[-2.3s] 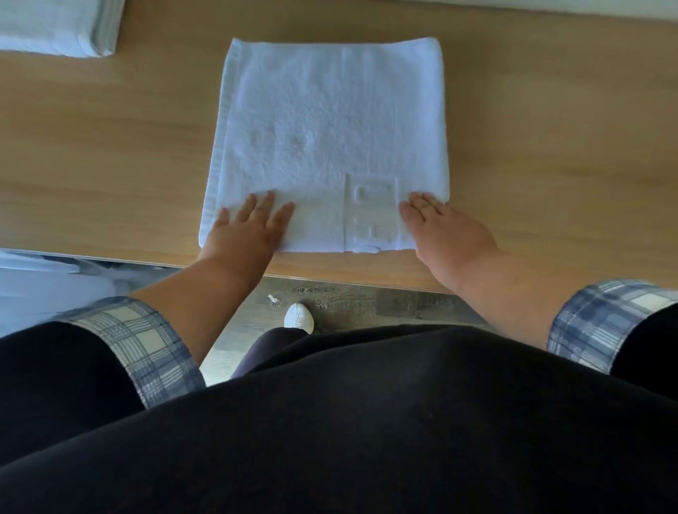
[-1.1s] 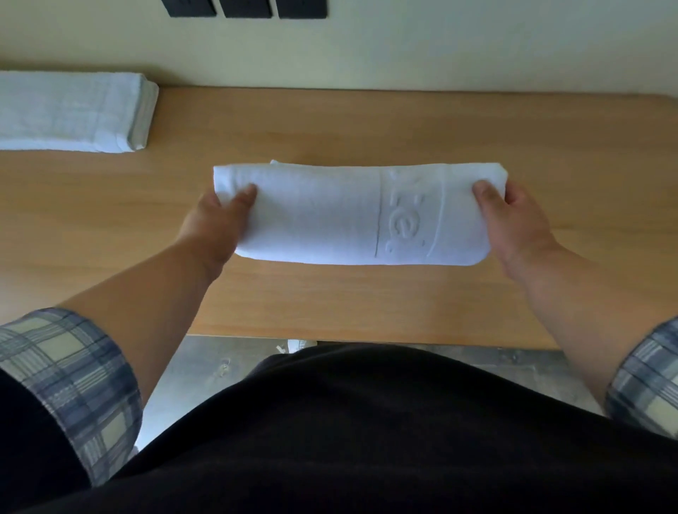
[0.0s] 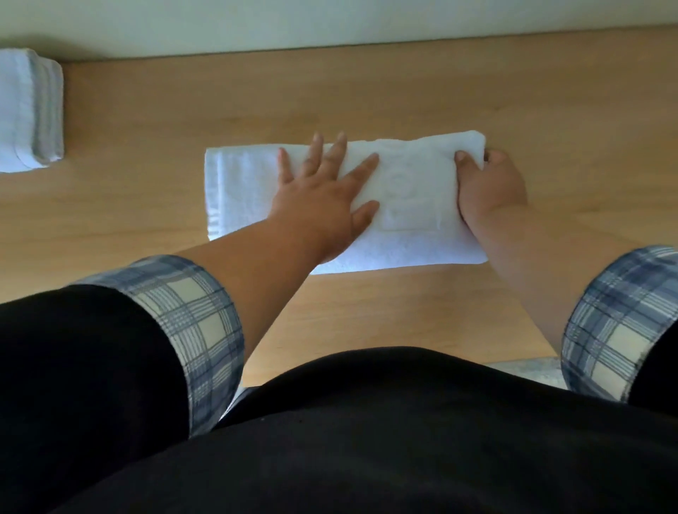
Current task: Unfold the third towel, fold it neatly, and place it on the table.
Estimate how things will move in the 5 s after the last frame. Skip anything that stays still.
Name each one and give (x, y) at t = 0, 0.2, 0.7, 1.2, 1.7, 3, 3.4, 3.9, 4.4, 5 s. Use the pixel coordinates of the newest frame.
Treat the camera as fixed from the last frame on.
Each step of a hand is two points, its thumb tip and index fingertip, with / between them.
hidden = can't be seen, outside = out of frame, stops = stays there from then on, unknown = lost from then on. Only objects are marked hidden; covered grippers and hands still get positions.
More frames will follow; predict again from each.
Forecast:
white towel with embossed logo: (347, 207) (348, 207) (349, 205) (349, 205) (349, 205) (349, 205) (349, 205) (352, 208) (333, 189) outside
left hand: (374, 200)/(371, 152) (381, 203)/(370, 145) (338, 189)/(304, 130) (350, 197)/(344, 141) (346, 195)/(342, 147) (338, 236)/(325, 171) (260, 209)/(252, 175) (258, 203)/(248, 185) (211, 191)/(196, 170) outside
right hand: (463, 151)/(473, 153) (428, 163)/(445, 127) (378, 191)/(387, 137) (370, 193)/(373, 149) (370, 196)/(373, 152) (389, 243)/(402, 179) (441, 205)/(450, 175) (448, 188)/(443, 171) (458, 159)/(451, 127) (169, 174)/(118, 117)

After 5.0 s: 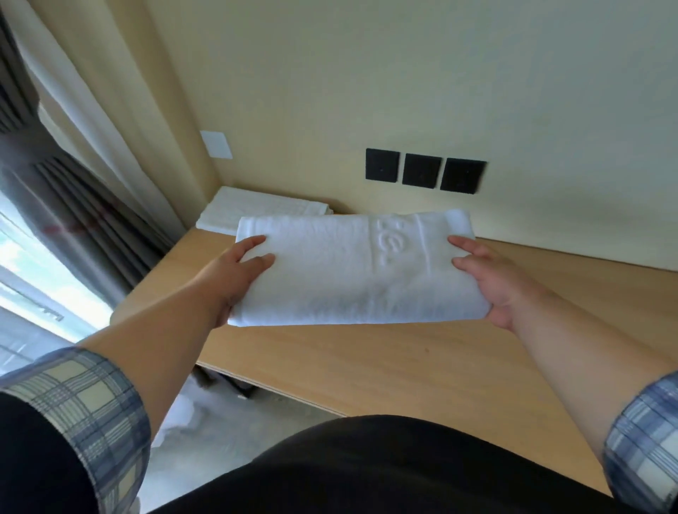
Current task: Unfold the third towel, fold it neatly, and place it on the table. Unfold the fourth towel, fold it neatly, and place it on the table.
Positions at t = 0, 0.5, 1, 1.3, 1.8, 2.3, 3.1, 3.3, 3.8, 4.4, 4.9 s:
white towel with embossed logo: (356, 269) (233, 253) (236, 193) (238, 163) (245, 188) (246, 191) (246, 192) (246, 192) (246, 192) hidden hidden
left hand: (273, 249)/(267, 234) (162, 231)/(159, 217) (180, 176)/(177, 169) (198, 149)/(197, 140) (217, 177)/(218, 168) (220, 185)/(220, 180) (252, 191)/(251, 173) (262, 179)/(265, 160) (338, 252)/(366, 217) outside outside
right hand: (451, 259)/(448, 236) (329, 252)/(326, 232) (320, 187)/(318, 171) (308, 170)/(309, 156) (298, 202)/(302, 191) (298, 204)/(303, 192) (283, 194)/(311, 189) (283, 189)/(315, 186) (389, 260)/(448, 260) unknown

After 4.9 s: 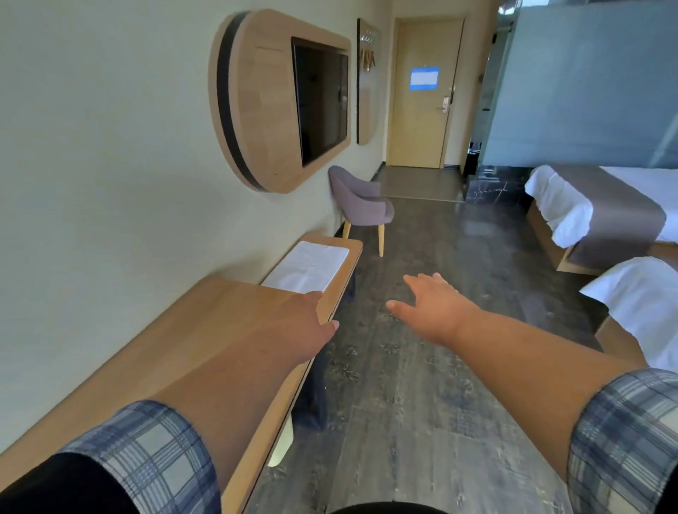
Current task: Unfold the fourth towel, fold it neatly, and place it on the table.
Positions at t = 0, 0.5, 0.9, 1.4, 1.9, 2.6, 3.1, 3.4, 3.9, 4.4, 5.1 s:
plain white towel: (307, 267) (307, 267) (307, 267) (307, 267) (307, 267) (307, 267) (292, 269) (294, 271) (306, 228) (335, 168) (375, 147)
left hand: (336, 317)/(318, 287) (360, 256)/(343, 250) (340, 247)/(321, 248) (307, 251)/(293, 253) (292, 282)/(278, 283) (269, 282)/(258, 288) (273, 280)/(267, 284) (268, 281)/(262, 289) (298, 248)/(291, 246) (309, 201)/(302, 196) (303, 188)/(297, 183)
right hand: (389, 299)/(408, 272) (395, 254)/(406, 239) (371, 230)/(372, 220) (332, 231)/(330, 225) (285, 271)/(280, 264) (284, 285)/(281, 278) (280, 268)/(276, 259) (281, 266)/(289, 260) (304, 237)/(307, 224) (312, 200)/(296, 194) (299, 194)/(294, 193)

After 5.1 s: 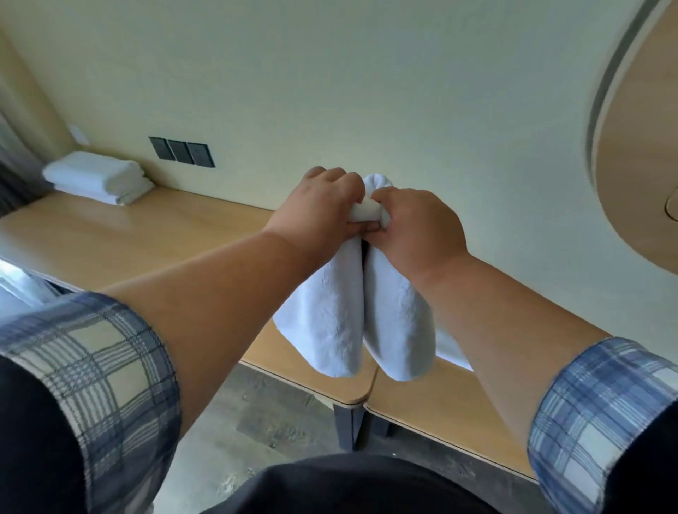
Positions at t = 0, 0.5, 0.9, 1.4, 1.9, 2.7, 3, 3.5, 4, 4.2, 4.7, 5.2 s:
plain white towel: (360, 291) (186, 261) (142, 222) (126, 228) (161, 249) (199, 275) (206, 267) (230, 263) (254, 292) (252, 291) (224, 272) (224, 272)
left hand: (369, 221)/(349, 200) (199, 206)/(179, 187) (145, 178)/(125, 164) (133, 193)/(124, 186) (168, 223)/(176, 209) (210, 240)/(213, 237) (234, 221)/(243, 225) (279, 217)/(274, 217) (287, 271)/(301, 265) (280, 284)/(304, 270) (229, 257)/(241, 245) (130, 241)/(131, 231)
right hand: (364, 225)/(379, 221) (202, 210)/(217, 203) (143, 183)/(156, 174) (130, 205)/(151, 180) (174, 263)/(194, 236) (206, 244)/(219, 245) (232, 242)/(260, 237) (270, 235)/(275, 243) (307, 273)/(318, 280) (317, 274)/(330, 275) (243, 254)/(252, 245) (144, 240)/(157, 232)

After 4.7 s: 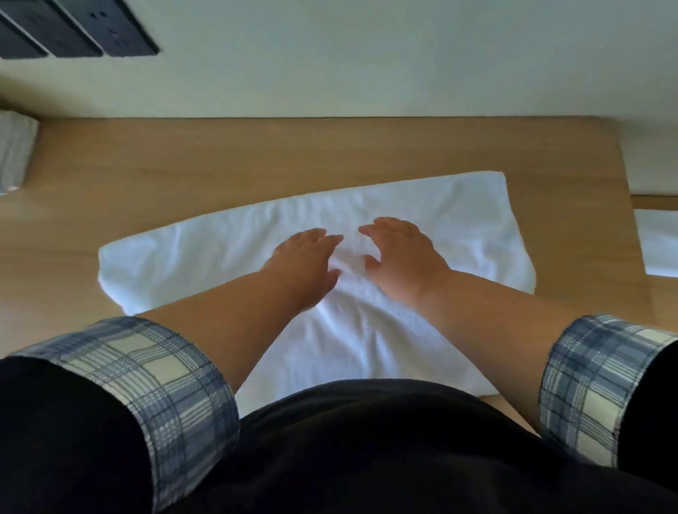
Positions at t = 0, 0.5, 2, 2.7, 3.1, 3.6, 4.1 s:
plain white towel: (328, 291) (328, 291) (303, 265) (298, 259) (305, 269) (293, 264) (301, 263)
left hand: (338, 266)/(338, 229) (124, 289)/(103, 262) (102, 262)/(113, 259) (94, 303)/(110, 309) (105, 315)/(103, 313) (106, 340)/(109, 337) (102, 290)/(106, 295)
right hand: (365, 254)/(362, 225) (152, 283)/(158, 250) (102, 242)/(122, 220) (79, 379)/(95, 313) (114, 308)/(111, 323) (71, 350)/(85, 354) (119, 345)/(132, 317)

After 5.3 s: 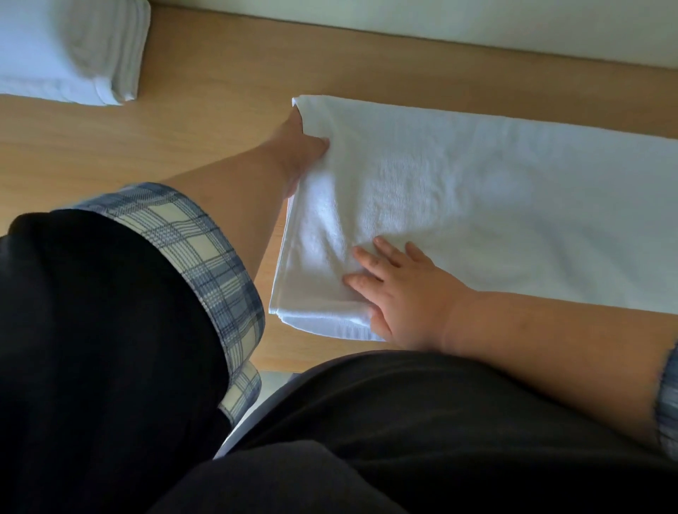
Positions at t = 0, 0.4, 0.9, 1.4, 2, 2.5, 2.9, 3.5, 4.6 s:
plain white towel: (519, 228) (506, 232) stops
left hand: (327, 139)/(303, 105) (331, 280)/(344, 254) (353, 310)/(365, 267) (371, 267)/(369, 256) (398, 187)/(395, 146) (417, 163)/(410, 117) (495, 233)/(501, 187) (625, 223)/(620, 172) (659, 254)/(651, 216)
right hand: (366, 307)/(346, 271) (368, 266)/(349, 246) (330, 229)/(306, 190) (357, 182)/(333, 158) (407, 212)/(392, 182) (442, 198)/(444, 161) (523, 192)/(529, 154) (623, 182)/(623, 146) (673, 253)/(670, 215)

